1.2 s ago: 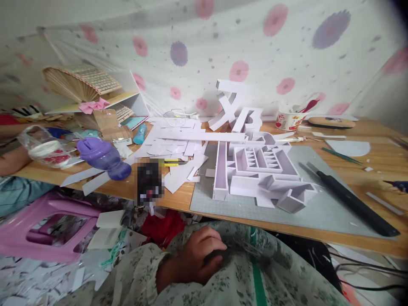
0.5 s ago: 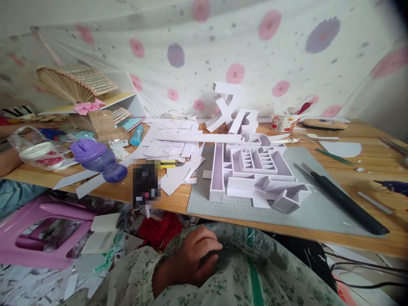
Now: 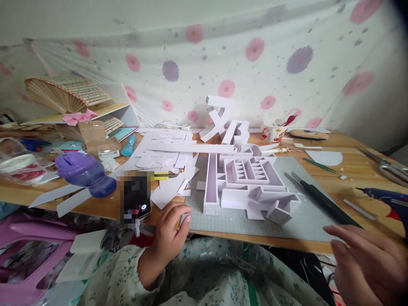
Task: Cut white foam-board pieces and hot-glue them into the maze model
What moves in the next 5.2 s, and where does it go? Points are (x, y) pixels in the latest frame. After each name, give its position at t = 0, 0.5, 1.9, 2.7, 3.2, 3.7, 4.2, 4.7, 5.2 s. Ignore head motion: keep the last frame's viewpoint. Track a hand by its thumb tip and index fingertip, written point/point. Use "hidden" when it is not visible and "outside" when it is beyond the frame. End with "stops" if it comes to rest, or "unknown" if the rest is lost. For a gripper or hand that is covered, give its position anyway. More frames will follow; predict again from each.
left hand: (186, 215)/(192, 212) (194, 208)/(200, 203) (205, 193)/(200, 203) (201, 211)/(201, 214) (201, 208)/(201, 214) (201, 208)/(201, 216) (193, 222)/(196, 228) (214, 260)/(214, 266) (241, 260)/(250, 247)
right hand: (333, 245)/(326, 232) (311, 230)/(306, 222) (304, 230)/(303, 221) (304, 231)/(304, 221) (305, 232)/(305, 222) (305, 232)/(304, 223) (305, 231)/(304, 223) (309, 233)/(308, 224) (277, 265)/(264, 256)

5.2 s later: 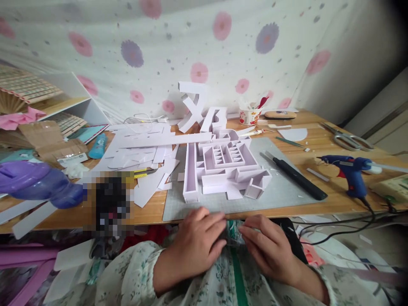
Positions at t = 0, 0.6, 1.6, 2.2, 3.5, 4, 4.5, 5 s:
long white foam-board strip: (166, 139) (166, 139) (150, 172) (176, 251) (171, 245) (165, 228) (161, 215) (160, 215)
left hand: (222, 239)/(228, 226) (167, 162)/(174, 157) (181, 175)/(194, 154) (192, 252)/(210, 229) unknown
right hand: (250, 235)/(239, 231) (285, 201)/(281, 197) (297, 204)/(296, 189) (271, 236)/(270, 237) (268, 220)/(264, 215) (269, 215)/(261, 204) (252, 221)/(241, 214) (228, 224)/(222, 206)

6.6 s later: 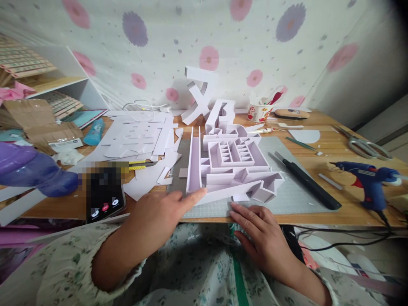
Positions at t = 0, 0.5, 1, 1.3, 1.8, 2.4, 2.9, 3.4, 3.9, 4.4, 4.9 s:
long white foam-board strip: (182, 204) (182, 207) (183, 207) (186, 206) (189, 207) stops
black utility knife: (307, 182) (307, 182) (307, 182) (307, 182) (307, 182) (307, 182) (307, 182) (307, 182) (306, 175) outside outside
right hand: (239, 229)/(230, 214) (239, 229)/(230, 214) (232, 222)/(227, 206) (237, 222)/(232, 208) (240, 223)/(233, 209) (240, 221)/(233, 209) (245, 224)/(235, 212) (302, 191)/(303, 180) (311, 183)/(302, 166) outside (353, 231)/(350, 223)

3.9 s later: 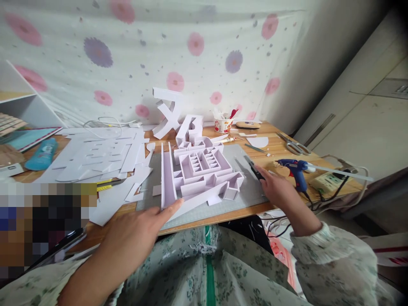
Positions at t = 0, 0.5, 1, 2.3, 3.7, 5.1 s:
long white foam-board strip: (159, 218) (161, 219) (162, 218) (162, 218) (162, 217) (163, 298)
black utility knife: (259, 174) (315, 210) (308, 214) (254, 199) (258, 190) (261, 253)
left hand: (146, 224)/(179, 201) (147, 223)/(178, 201) (145, 221)/(180, 200) (146, 223)/(182, 201) (144, 222)/(183, 202) (211, 279)/(229, 265)
right hand: (263, 180)/(256, 167) (329, 212)/(311, 178) (275, 208)/(274, 203) (233, 200)/(236, 196) (234, 191)/(237, 187) (223, 232)/(225, 216)

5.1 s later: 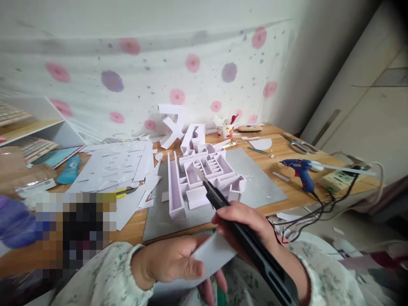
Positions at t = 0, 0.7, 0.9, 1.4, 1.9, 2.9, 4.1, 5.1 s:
long white foam-board strip: (172, 285) outside outside outside outside outside outside outside
black utility knife: (245, 238) (204, 253) (188, 276) (198, 264) (189, 260) (181, 261) (182, 267) (183, 263)
left hand: (210, 267)/(232, 261) (134, 235)/(147, 247) (138, 236)/(146, 239) (144, 241)/(145, 241) (148, 239)/(144, 247) (145, 241)/(143, 246) (148, 239)/(142, 247) (150, 238)/(145, 245)
right hand: (222, 228)/(220, 212) (201, 274)/(185, 233) (182, 291)/(167, 263) (185, 260)/(180, 248) (170, 250)/(161, 236) (164, 250)/(156, 236) (168, 255)/(155, 245) (171, 264)/(159, 233)

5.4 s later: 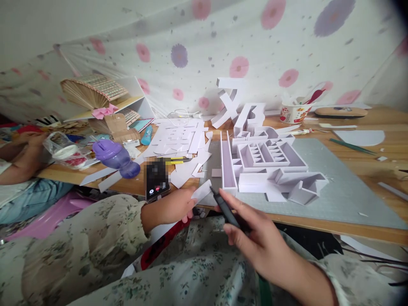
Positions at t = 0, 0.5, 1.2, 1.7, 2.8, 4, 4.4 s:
right hand: (227, 227)/(217, 194) (226, 218)/(216, 194) stops

